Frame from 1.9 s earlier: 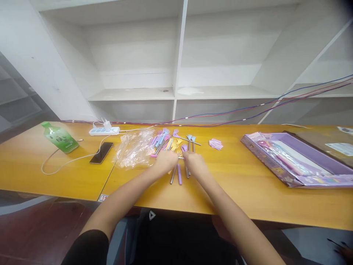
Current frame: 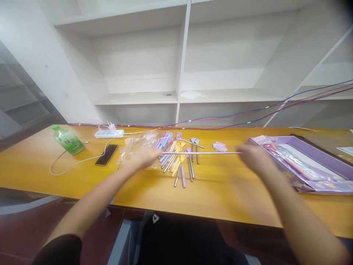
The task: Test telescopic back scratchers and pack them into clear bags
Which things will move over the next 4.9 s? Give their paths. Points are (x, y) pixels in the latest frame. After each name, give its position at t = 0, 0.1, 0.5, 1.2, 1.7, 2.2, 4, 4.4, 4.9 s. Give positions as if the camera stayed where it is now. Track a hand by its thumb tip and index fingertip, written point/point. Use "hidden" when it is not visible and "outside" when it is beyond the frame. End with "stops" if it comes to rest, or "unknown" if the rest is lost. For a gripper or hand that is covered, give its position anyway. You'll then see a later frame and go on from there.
pink telescopic back scratcher: (200, 153) (187, 154) (180, 158) (185, 149) (190, 158) (186, 159) hidden (183, 151) (183, 153)
left hand: (161, 154)/(158, 155) (175, 156)/(171, 156) (174, 160)/(169, 160) (173, 159)/(172, 159) (165, 157)/(166, 155) (170, 160)/(169, 153) (171, 160)/(172, 151) (173, 157)/(168, 155) (175, 157)/(165, 151)
right hand: (231, 144)/(230, 143) (203, 148)/(205, 144) (189, 157)/(189, 158) (192, 152)/(191, 151) (188, 152)/(188, 161) (185, 156)/(182, 162) unknown

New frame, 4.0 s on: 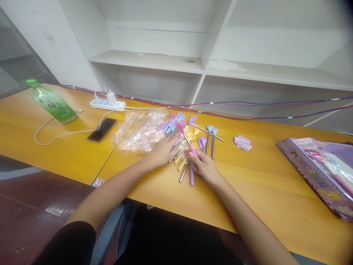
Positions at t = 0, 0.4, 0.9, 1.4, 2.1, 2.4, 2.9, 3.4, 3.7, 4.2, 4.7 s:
pink telescopic back scratcher: hidden (199, 141) (199, 144) (190, 156) (175, 177) (177, 171) (180, 163) (188, 154) (200, 145) (205, 145) (202, 147)
clear plastic bag: hidden (178, 146) (181, 143) (183, 143) (182, 125) (165, 147) (153, 146) (140, 141) (130, 137) (145, 136) (151, 137)
left hand: (180, 149)/(182, 138) (184, 146)/(176, 142) (189, 149)/(175, 138) (189, 151)/(175, 138) (188, 157)/(181, 144) (174, 149)/(173, 147) (192, 169)/(192, 145) unknown

